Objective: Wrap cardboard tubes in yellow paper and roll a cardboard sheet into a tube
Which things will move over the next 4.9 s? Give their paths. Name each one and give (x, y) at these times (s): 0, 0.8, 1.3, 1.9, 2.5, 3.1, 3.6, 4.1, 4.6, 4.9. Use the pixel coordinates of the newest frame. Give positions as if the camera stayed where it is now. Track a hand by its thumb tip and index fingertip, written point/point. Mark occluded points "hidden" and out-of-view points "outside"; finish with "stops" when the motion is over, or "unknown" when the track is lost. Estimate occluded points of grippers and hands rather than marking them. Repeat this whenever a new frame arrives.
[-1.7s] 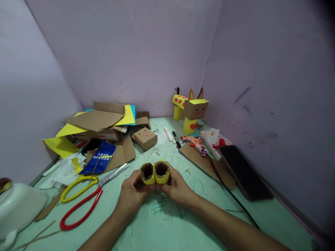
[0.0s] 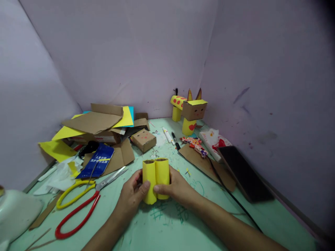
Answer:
yellow paper-wrapped cardboard tube: (149, 182) (145, 178) (143, 178) (138, 173) (135, 178) (136, 176) (137, 177) (138, 177) (140, 178) (144, 177)
yellow paper-wrapped cardboard tube: (162, 178) (160, 176) (158, 176) (162, 172) (165, 171) (164, 171) (163, 173) stops
left hand: (153, 179)/(152, 169) (145, 171)/(149, 166) (146, 180)/(144, 165) (139, 176)/(137, 163) (132, 173)/(135, 168) (129, 173)/(135, 170) (130, 172)/(136, 169) (133, 173)/(135, 166) (144, 185)/(141, 168) (146, 184)/(145, 169)
right hand: (153, 191)/(152, 169) (162, 165)/(152, 168) (163, 175)/(152, 163) (164, 175)/(159, 159) (163, 164)/(167, 155) (164, 163)/(168, 159) (164, 165)/(166, 159) (164, 167)/(166, 158) (165, 183)/(160, 162) (164, 185)/(156, 167)

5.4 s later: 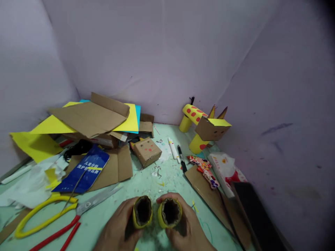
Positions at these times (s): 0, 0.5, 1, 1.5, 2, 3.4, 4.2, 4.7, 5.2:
yellow paper-wrapped cardboard tube: (142, 213) (145, 213) (149, 213) (151, 206) (150, 210) (150, 212) (142, 207) (140, 206) (131, 198)
yellow paper-wrapped cardboard tube: (170, 213) (167, 212) (164, 213) (165, 207) (162, 206) (164, 209) (166, 190) (163, 193) (163, 193)
right hand: (166, 228)/(160, 204) (170, 213)/(161, 198) (162, 213)/(154, 198) (163, 202)/(154, 200) (161, 195)/(150, 200) (163, 196)/(152, 208) (177, 198)/(174, 185) (169, 208)/(166, 197) (169, 189)/(175, 177)

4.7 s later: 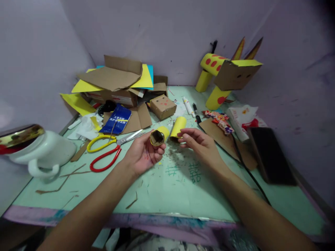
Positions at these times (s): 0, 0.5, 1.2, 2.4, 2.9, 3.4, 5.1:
yellow paper-wrapped cardboard tube: (160, 137) (152, 134) (150, 137) (140, 131) (163, 140) (164, 141) (170, 141)
yellow paper-wrapped cardboard tube: (178, 129) (178, 129) (189, 127) (185, 130) (178, 136) (179, 137) hidden
left hand: (154, 134)/(163, 138) (152, 132)/(151, 131) (149, 137)/(143, 127) (144, 129)/(134, 125) (166, 145)/(165, 137) (166, 148)/(167, 139) (168, 132)/(172, 150)
right hand: (182, 135)/(180, 132) (183, 129)/(188, 124) (189, 122)/(182, 122) (186, 131)/(183, 121) (175, 146)/(173, 129) (172, 149)/(172, 141) unknown

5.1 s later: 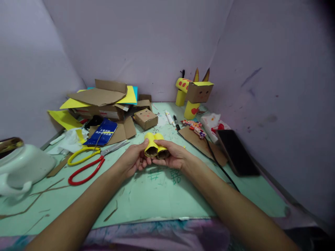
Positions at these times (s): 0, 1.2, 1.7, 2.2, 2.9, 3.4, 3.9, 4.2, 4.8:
yellow paper-wrapped cardboard tube: (151, 146) (146, 145) (145, 146) (145, 147) (142, 151) (144, 146) stops
yellow paper-wrapped cardboard tube: hidden (158, 141) (159, 142) (158, 143) (155, 148) (156, 142) stops
left hand: (149, 138)/(153, 154) (150, 154)/(148, 149) unknown

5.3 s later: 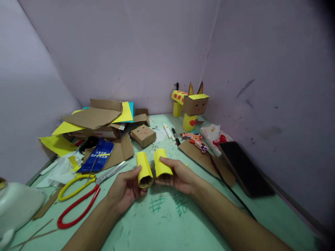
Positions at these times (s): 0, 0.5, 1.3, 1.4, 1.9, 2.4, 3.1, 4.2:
yellow paper-wrapped cardboard tube: (144, 170) (144, 170) (145, 172) (145, 172) (145, 171) (145, 167) (147, 166) (154, 174)
left hand: (145, 167)/(148, 170) (145, 168)/(149, 171) (151, 171)/(150, 175) (151, 174)/(152, 173) (154, 182)/(151, 167) (151, 179)/(148, 169) (151, 177)/(147, 170) (140, 176)/(140, 168)
right hand: (158, 160)/(153, 164) (157, 160)/(151, 164) (155, 171)/(148, 171) (154, 172)/(148, 169) (151, 180)/(149, 162) (151, 181)/(151, 165) (151, 180)/(153, 168) (178, 167)/(177, 161)

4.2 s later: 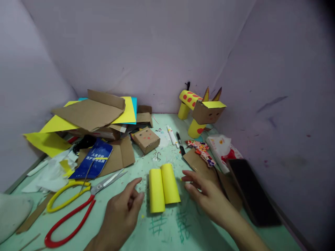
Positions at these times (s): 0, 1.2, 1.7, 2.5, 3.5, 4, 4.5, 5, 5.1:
yellow paper-wrapped cardboard tube: (170, 183) (170, 190) stops
left hand: (142, 193)/(141, 180) (154, 215)/(154, 170) (133, 176)/(133, 172) (140, 202)/(130, 215) unknown
right hand: (184, 186)/(181, 174) (172, 221)/(167, 164) (184, 167)/(183, 159) (183, 175)/(180, 172) unknown

